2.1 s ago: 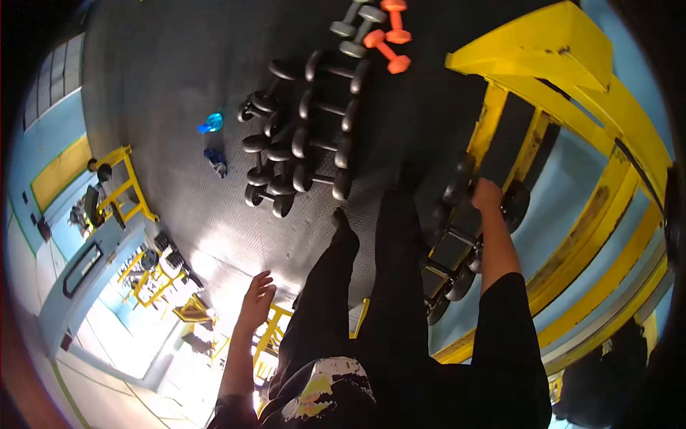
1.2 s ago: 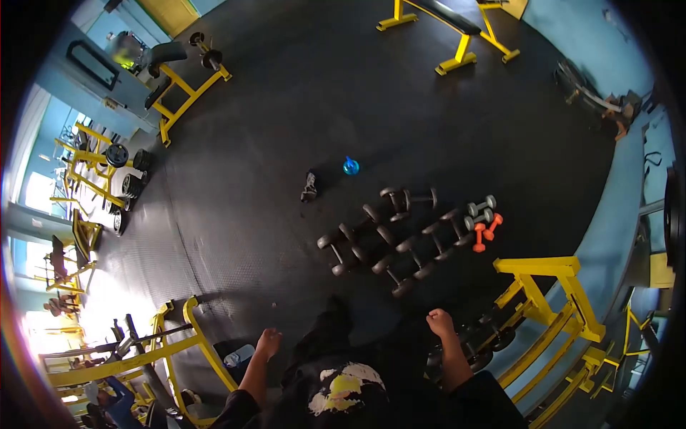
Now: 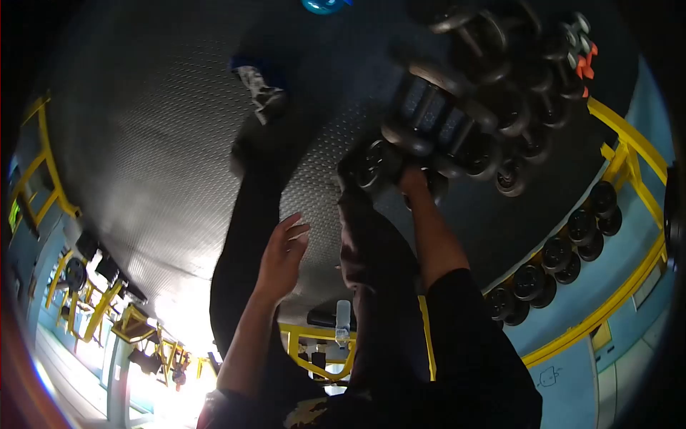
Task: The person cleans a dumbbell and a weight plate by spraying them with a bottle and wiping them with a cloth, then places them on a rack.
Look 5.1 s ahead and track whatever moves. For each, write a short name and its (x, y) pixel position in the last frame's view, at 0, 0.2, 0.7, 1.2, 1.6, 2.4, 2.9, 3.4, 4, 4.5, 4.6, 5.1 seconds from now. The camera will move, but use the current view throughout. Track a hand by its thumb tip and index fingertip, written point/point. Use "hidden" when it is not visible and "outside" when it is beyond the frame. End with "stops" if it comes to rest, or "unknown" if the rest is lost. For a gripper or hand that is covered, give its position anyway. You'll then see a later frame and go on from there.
black 14 kg dumbbell: (403, 175) (402, 179) (396, 227) hidden hidden hidden hidden (283, 62) (289, 60) stops
blue spray bottle: (324, 3) (324, 3) (324, 3) (324, 3) (324, 3) (324, 3) (324, 3) (324, 3) (324, 3) (327, 0) outside outside
left hand: (304, 239)/(298, 217) (302, 231)/(297, 210) (239, 301)/(237, 264) unknown
right hand: (395, 178)/(404, 164) (393, 170)/(394, 156) (374, 233)/(379, 216) unknown

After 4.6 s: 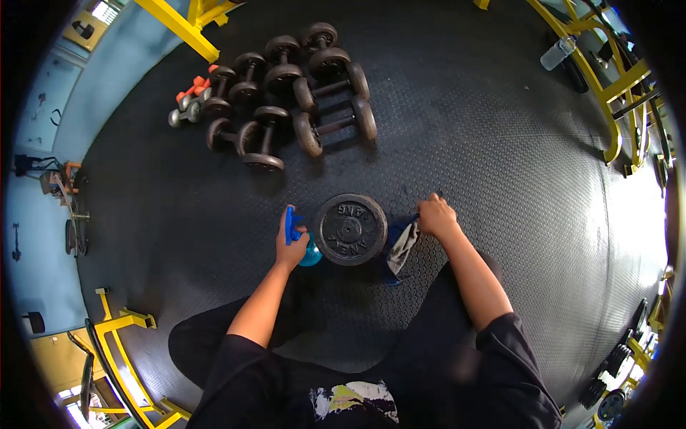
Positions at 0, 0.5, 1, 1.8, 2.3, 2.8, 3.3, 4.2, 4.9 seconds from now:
blue spray bottle: (302, 242) (291, 288) (298, 282) (299, 227) stops
blue and gray cloth: (402, 248) (404, 245) (409, 243) (422, 268) (421, 241) (368, 212) (355, 216) (348, 219) (384, 214)
left hand: (306, 236)/(298, 215) (307, 287)/(313, 266) (309, 282)/(315, 259) (304, 229)/(282, 209) (297, 233)/(274, 194) (313, 211)/(326, 205) (313, 212)/(322, 202) (289, 215)/(291, 206) (291, 230)/(290, 209)
right hand: (422, 221)/(422, 211) (427, 230)/(426, 222) (439, 212)/(443, 206) (440, 254)/(432, 253) (403, 268)/(407, 240) (343, 251)/(357, 213) (313, 277)/(323, 230) (317, 216)/(325, 205) (367, 222)/(386, 213)

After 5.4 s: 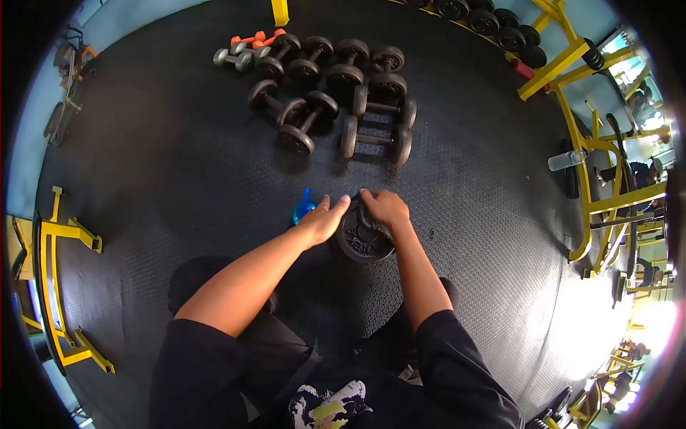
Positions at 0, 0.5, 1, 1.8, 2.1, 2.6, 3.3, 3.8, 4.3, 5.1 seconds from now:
black 14 kg dumbbell: (364, 230) (366, 228) (367, 228) (384, 221) (411, 213) (428, 213) (416, 218) (402, 238) (387, 226) (373, 206)
blue and gray cloth: (372, 218) (378, 217) (374, 223) (413, 233) (391, 266) (386, 294) (372, 286) (367, 311) (363, 308) (362, 286)
left hand: (344, 198)/(322, 200) (346, 187)/(329, 183) (339, 204)/(327, 204) (385, 197)/(367, 197) (433, 193)/(421, 175) (443, 207)/(430, 195) (396, 228)/(405, 228) (409, 259)/(405, 234) (392, 213)/(382, 192) (289, 209)/(278, 183)
right hand: (366, 188)/(376, 196) (335, 245)/(332, 220) (385, 263)/(380, 240) (408, 250)/(405, 246) (390, 279)/(385, 280) (385, 293)/(378, 294) (377, 291)/(372, 294) (373, 308)/(368, 308) (372, 311)/(369, 309) (367, 276)/(359, 276)

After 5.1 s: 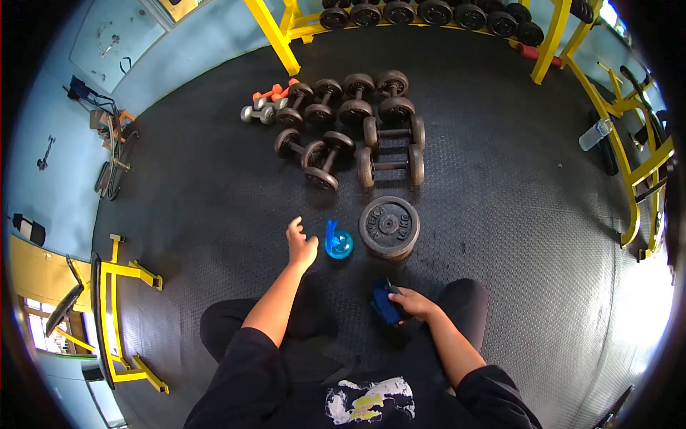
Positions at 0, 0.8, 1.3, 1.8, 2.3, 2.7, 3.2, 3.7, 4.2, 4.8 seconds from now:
blue spray bottle: (338, 243) (334, 261) (330, 270) (343, 245) (332, 245) stops
blue and gray cloth: (387, 304) (387, 297) (378, 311) (395, 294) (425, 234) (394, 228) (383, 223) (383, 236) (389, 234) (382, 238)
left hand: (314, 240)/(302, 218) (346, 251)/(350, 243) (353, 259)/(356, 251) (351, 240)/(345, 214) (333, 257)/(317, 225) (339, 237)/(332, 208) (341, 217)/(335, 192) (333, 217)/(329, 194) (327, 214)/(325, 192) (323, 202)/(315, 194)
right hand: (390, 294)/(384, 295) (385, 311)/(391, 304) (380, 324)/(382, 317) (405, 290)/(404, 280) (419, 263)/(421, 243) (384, 265)/(379, 240) (373, 244)/(368, 220) (374, 242)/(395, 222) (381, 247)/(395, 219) (366, 259)/(355, 236)

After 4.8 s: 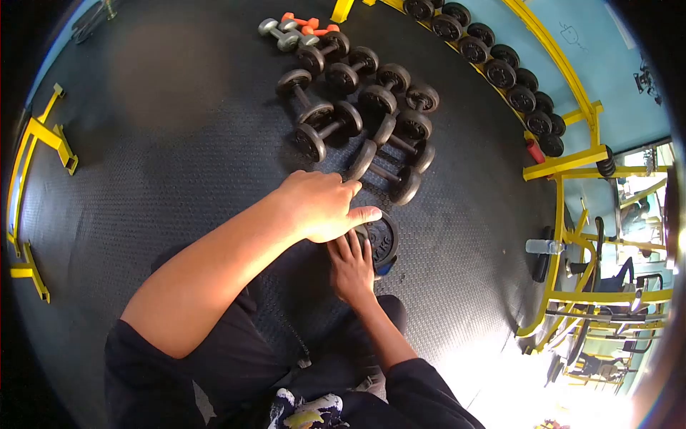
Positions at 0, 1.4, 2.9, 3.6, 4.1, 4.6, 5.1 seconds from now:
black 14 kg dumbbell: (366, 242) (362, 240) (373, 238) (400, 263) (403, 264) stops
blue and gray cloth: (364, 253) (373, 256) (431, 287) (469, 326) (427, 293) (390, 247) (392, 273)
left hand: (370, 212)/(346, 186) (369, 204)/(348, 189) (373, 215)/(370, 217) (436, 285)/(428, 261) (395, 235)/(390, 228) (387, 233)/(387, 232) (393, 226)/(390, 229)
right hand: (336, 264)/(337, 237) (394, 237)/(396, 241) (449, 306)/(450, 284) (481, 346)/(482, 326) (428, 311)/(420, 293) (390, 220)/(383, 223) (378, 270)/(394, 262)

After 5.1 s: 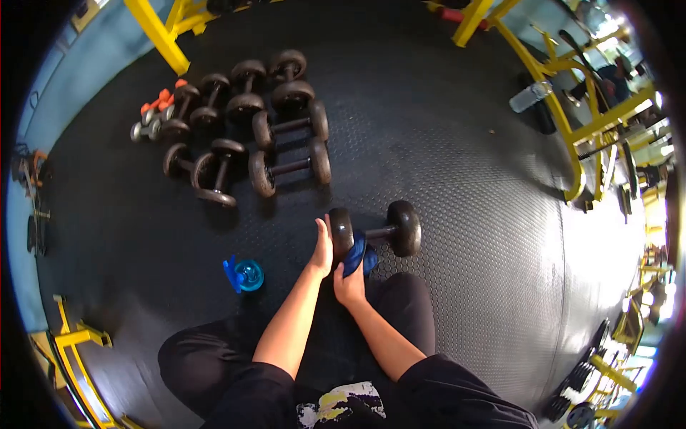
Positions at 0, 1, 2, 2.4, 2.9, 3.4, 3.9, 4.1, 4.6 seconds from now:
black 14 kg dumbbell: (374, 233) (376, 235) (371, 235) (373, 235) (371, 235) (361, 233) (358, 232) (359, 232) (368, 227)
blue and gray cloth: (358, 256) (383, 254) (375, 257) (363, 262) (401, 222) (384, 219) (384, 228) (390, 235) (409, 248)
left hand: (314, 220)/(330, 214) (321, 223)/(326, 219) (324, 221)/(325, 216) (325, 223)/(326, 217) (326, 223)/(328, 217) (326, 228)/(326, 222) (330, 224)/(326, 222) (331, 222)/(327, 221) (330, 217)/(327, 216)
right hand: (341, 265)/(355, 244) (341, 213)/(353, 220) (350, 243)/(345, 246) (356, 260)/(351, 258) (397, 234)/(399, 212) (391, 242)/(385, 221) (394, 245)/(391, 227) (399, 258)/(393, 240) (392, 257)/(391, 246)

